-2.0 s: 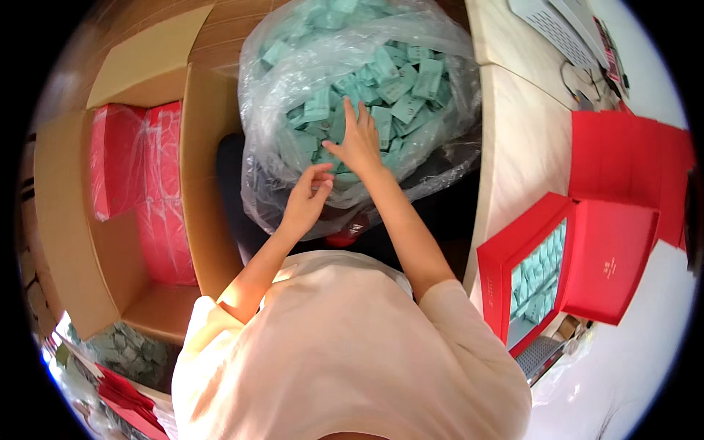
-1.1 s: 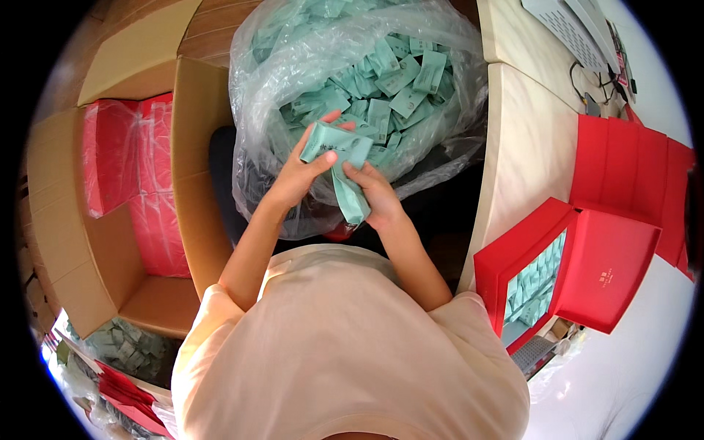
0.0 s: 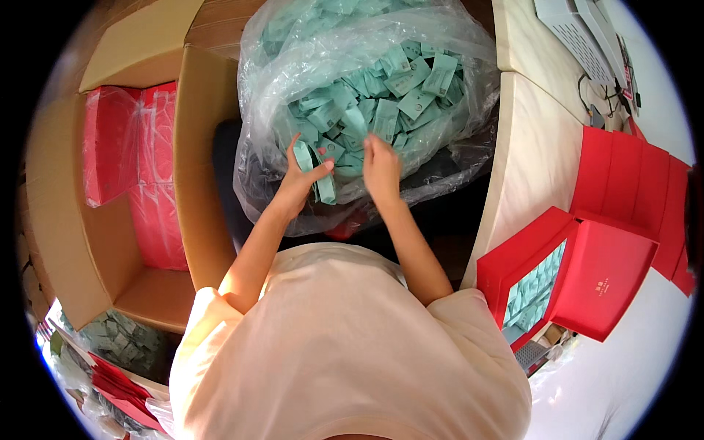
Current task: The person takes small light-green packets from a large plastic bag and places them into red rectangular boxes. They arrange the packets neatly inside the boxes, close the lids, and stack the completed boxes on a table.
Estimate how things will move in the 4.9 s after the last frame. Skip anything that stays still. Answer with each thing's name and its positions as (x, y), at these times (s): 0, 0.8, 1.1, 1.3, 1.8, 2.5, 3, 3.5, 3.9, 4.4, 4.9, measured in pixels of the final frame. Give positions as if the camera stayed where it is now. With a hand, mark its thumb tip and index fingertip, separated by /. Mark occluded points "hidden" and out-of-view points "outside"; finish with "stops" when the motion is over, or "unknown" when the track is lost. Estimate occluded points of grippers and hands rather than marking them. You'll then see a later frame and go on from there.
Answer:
bunch of light-green packets: (316, 173) (316, 160) (343, 167) (346, 181) (466, 310) (521, 311) (522, 325) (522, 325) hidden hidden hidden
bunch of light-green packets: hidden hidden hidden hidden hidden hidden hidden hidden (392, 61) (358, 134) (367, 159)
left hand: (330, 161)/(302, 136) (324, 157)/(307, 125) (336, 164)/(319, 119) (356, 200)/(327, 122) (443, 351)/(495, 276) (478, 348)/(491, 306) (460, 289)/(462, 268) (350, 172)/(363, 172) (319, 157)/(329, 153) (351, 147)/(339, 123) (330, 145)/(328, 147)
right hand: (366, 145)/(367, 137) (393, 133)/(390, 120) (388, 155)/(366, 152) (371, 165)/(366, 168) (485, 333)/(456, 283) (518, 311)/(536, 311) (540, 331)/(565, 337) (415, 128)/(428, 114) (378, 65)/(402, 55) (363, 135)/(361, 128) (411, 152)/(390, 155)

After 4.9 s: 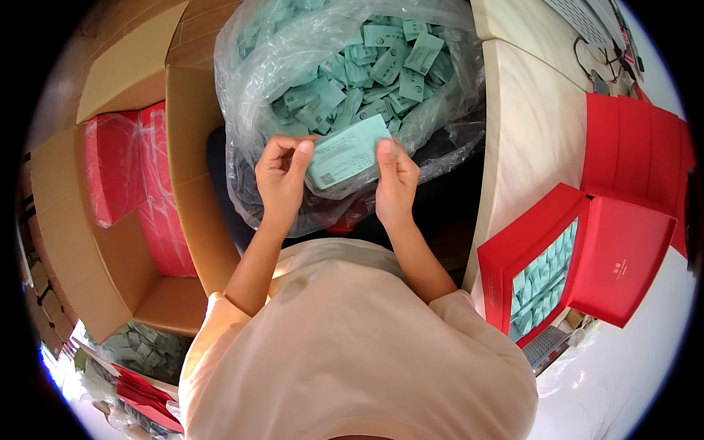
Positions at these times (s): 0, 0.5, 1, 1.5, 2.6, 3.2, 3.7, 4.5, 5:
bunch of light-green packets: (348, 152) (320, 158) (334, 174) (331, 183) (317, 173) (293, 172) (292, 159) (323, 171) (422, 258)
left hand: (307, 143)/(307, 145) (326, 152)/(329, 130) (356, 191)/(332, 130) (324, 164)/(336, 176) (295, 137)/(332, 148) (287, 145)/(297, 145) (289, 143)/(289, 138) (339, 172)/(300, 124) (419, 307)/(434, 224)
right hand: (393, 139)/(372, 144) (343, 211)/(339, 186) (344, 173)/(343, 158) (346, 173)/(344, 141) (343, 161)/(332, 155) (328, 121)/(331, 102) (317, 110)/(327, 105) (343, 165)/(347, 162) (437, 274)/(416, 232)

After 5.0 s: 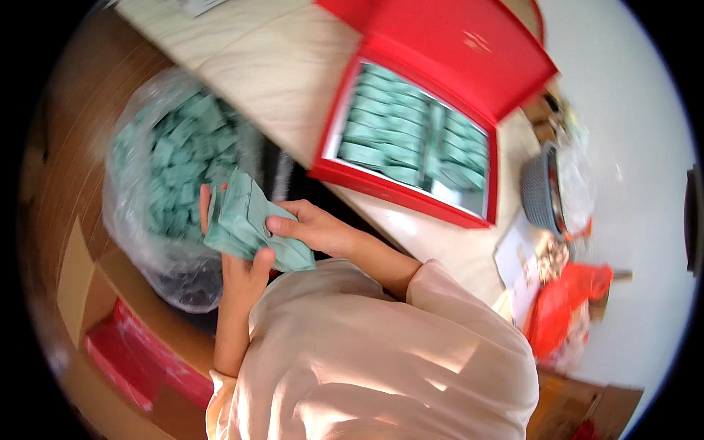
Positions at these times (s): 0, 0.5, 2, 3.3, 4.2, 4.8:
bunch of light-green packets: (253, 225) (473, 191) hidden hidden (462, 176) (462, 176)
bunch of light-green packets: hidden hidden (231, 126) (181, 257) (209, 220) (225, 219)
left hand: (279, 257)/(238, 198) (335, 222)/(330, 189) (189, 228)/(191, 220) (162, 275)/(174, 250) (185, 229)/(207, 213) (190, 208)/(220, 188)
right hand: (267, 224)/(253, 216) (477, 203)/(483, 184) (232, 124)/(237, 129) (204, 267)/(178, 264) (212, 235)/(222, 200) (253, 265)/(252, 218)

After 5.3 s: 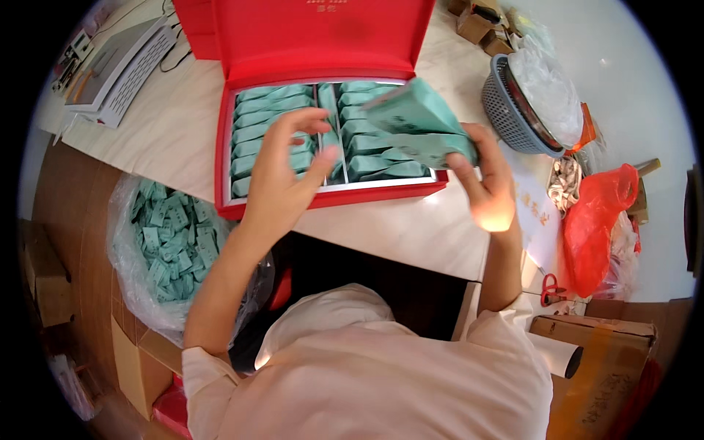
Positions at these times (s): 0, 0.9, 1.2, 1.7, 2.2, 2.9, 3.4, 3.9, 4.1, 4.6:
bunch of light-green packets: (424, 126) (384, 171) (385, 169) (373, 165) (384, 168) (384, 168) (384, 168) hidden hidden hidden
translucent sheet with gold lettering: (533, 209) (533, 209) (533, 209) (533, 209) (533, 209) (533, 209) (522, 202) (363, 83) (309, 104) (314, 132)
left hand: (332, 154)/(323, 117) (366, 158)/(386, 129) (358, 215)/(373, 183) (327, 179)/(326, 167) (330, 180)/(325, 174) (294, 185)/(303, 180) (281, 204)/(288, 195) (253, 127)/(251, 109) (237, 125)/(229, 101) (225, 120)/(232, 102)
right hand: (446, 159)/(447, 136) (413, 177)/(405, 155) (418, 197)/(416, 175) (393, 164)/(386, 151) (379, 130)/(376, 102) (485, 189)/(500, 197) (491, 186)/(495, 200) (319, 137)/(324, 138) (251, 161)/(260, 156) (382, 125)/(392, 100)

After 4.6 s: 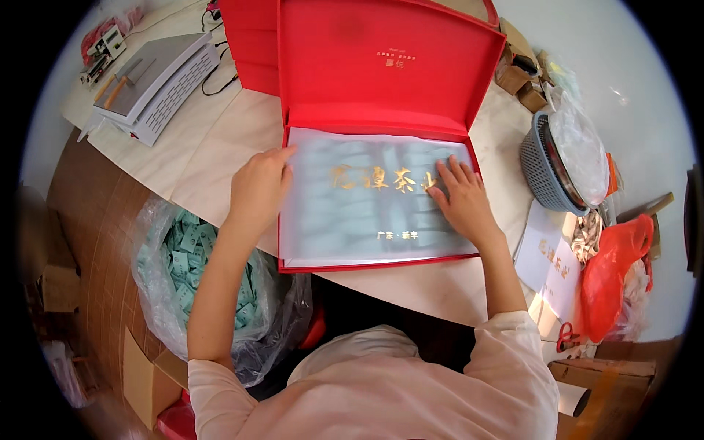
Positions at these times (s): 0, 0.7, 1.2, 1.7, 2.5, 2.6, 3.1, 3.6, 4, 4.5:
red gift box with hinged lid: (381, 183) (380, 175) (381, 190) (309, 231) hidden hidden hidden hidden hidden hidden
left hand: (285, 169)/(292, 150) (245, 174)/(245, 154) (290, 203)/(282, 179) (240, 317)/(247, 292) unknown
right hand: (436, 187)/(446, 163) (518, 105)/(498, 103) (483, 197)/(469, 195) (423, 172)/(397, 177) (320, 163)/(323, 146) (320, 161)/(320, 149) (330, 160)/(328, 155) (329, 163)/(328, 156) (343, 155)/(341, 150) (349, 122)/(350, 119)

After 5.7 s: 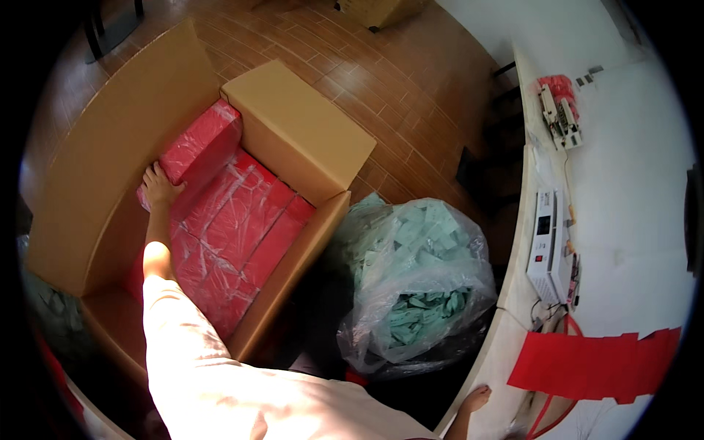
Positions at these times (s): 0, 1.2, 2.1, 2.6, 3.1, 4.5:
red gift box with hinged lid: (196, 154) (208, 282) outside outside stops
clear plastic wrapper: (196, 154) (223, 308) outside (544, 435) (590, 430) outside
left hand: (181, 183)/(153, 160) (144, 388)/(158, 368) outside/(569, 413) (578, 420)/(583, 407) unknown
right hand: (484, 387)/(485, 387) (380, 384)/(381, 333) outside outside unknown

